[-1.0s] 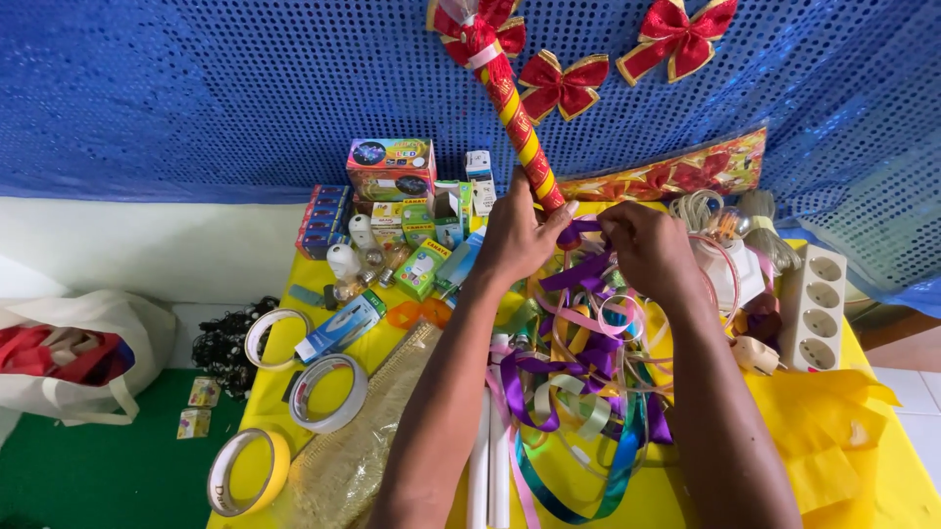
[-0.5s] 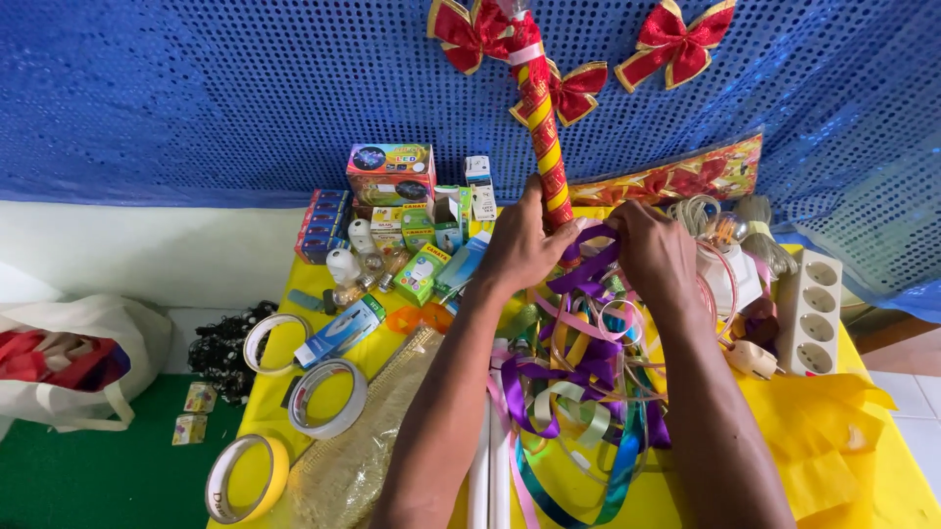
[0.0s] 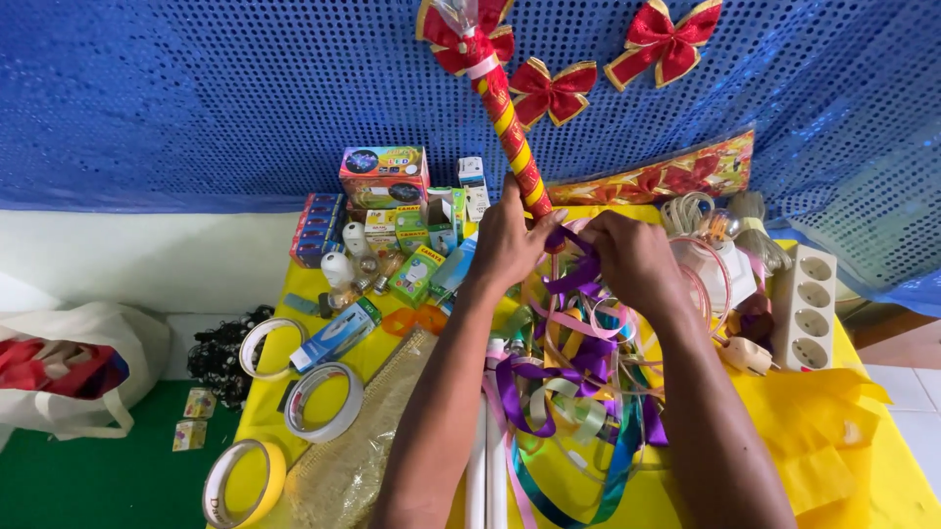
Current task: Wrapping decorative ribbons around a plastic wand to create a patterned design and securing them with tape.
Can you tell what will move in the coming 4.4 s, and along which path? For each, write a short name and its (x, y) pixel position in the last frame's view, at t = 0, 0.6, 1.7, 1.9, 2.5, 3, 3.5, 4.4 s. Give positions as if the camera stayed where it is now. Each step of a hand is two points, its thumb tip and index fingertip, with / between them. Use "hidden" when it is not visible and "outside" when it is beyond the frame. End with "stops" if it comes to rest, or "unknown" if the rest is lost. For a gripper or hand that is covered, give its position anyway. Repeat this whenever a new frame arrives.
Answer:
red and yellow striped wand with bulb: (506, 126) (502, 130) (508, 130) (511, 131) (508, 131) (511, 126) (534, 123) (522, 125)
purple satin ribbon: (579, 262) (560, 264) (564, 236) (572, 236) (566, 236) (557, 249) (565, 253) (566, 244)
left hand: (564, 209)/(529, 183) (561, 207)/(526, 175) (569, 207)/(532, 175) (574, 206)/(534, 174) (568, 210)/(534, 187) (558, 213)/(533, 189) (568, 222)/(547, 190) (562, 224)/(541, 189)
right hand: (589, 234)/(586, 239) (581, 243)/(577, 224) (558, 245)/(573, 230) (555, 242)/(570, 231) (557, 246)/(569, 229) (555, 241)/(560, 219) (578, 252)/(565, 237) (577, 253)/(581, 226)

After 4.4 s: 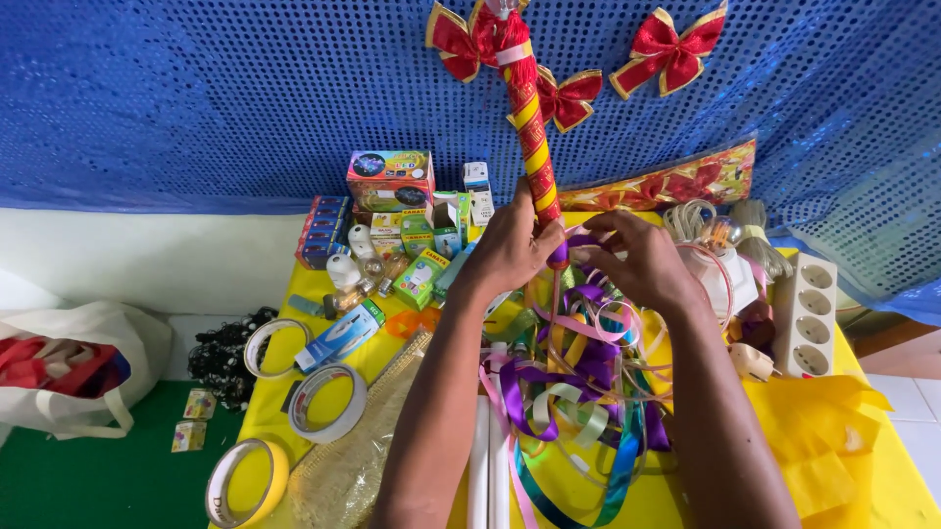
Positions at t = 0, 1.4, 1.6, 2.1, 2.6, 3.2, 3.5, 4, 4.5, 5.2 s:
purple satin ribbon: (570, 247) (563, 247) (565, 249) (565, 246) (562, 249) (565, 260) (562, 255) (556, 247) stops
left hand: (567, 227)/(546, 192) (565, 219)/(541, 194) (570, 221)/(546, 195) (569, 220)/(542, 197) (562, 220)/(539, 193) (569, 229)/(547, 200) (565, 223)/(543, 197) (560, 213)/(534, 196) (551, 208)/(525, 189) (557, 210)/(528, 189)
right hand: (581, 256)/(585, 230) (554, 257)/(570, 242) (551, 259)/(570, 219) (555, 261)/(569, 226) (581, 249)/(576, 226) (581, 250)/(577, 245) (577, 249)/(576, 248) (569, 245)/(561, 247) (551, 262)/(544, 250) (552, 254)/(561, 240)

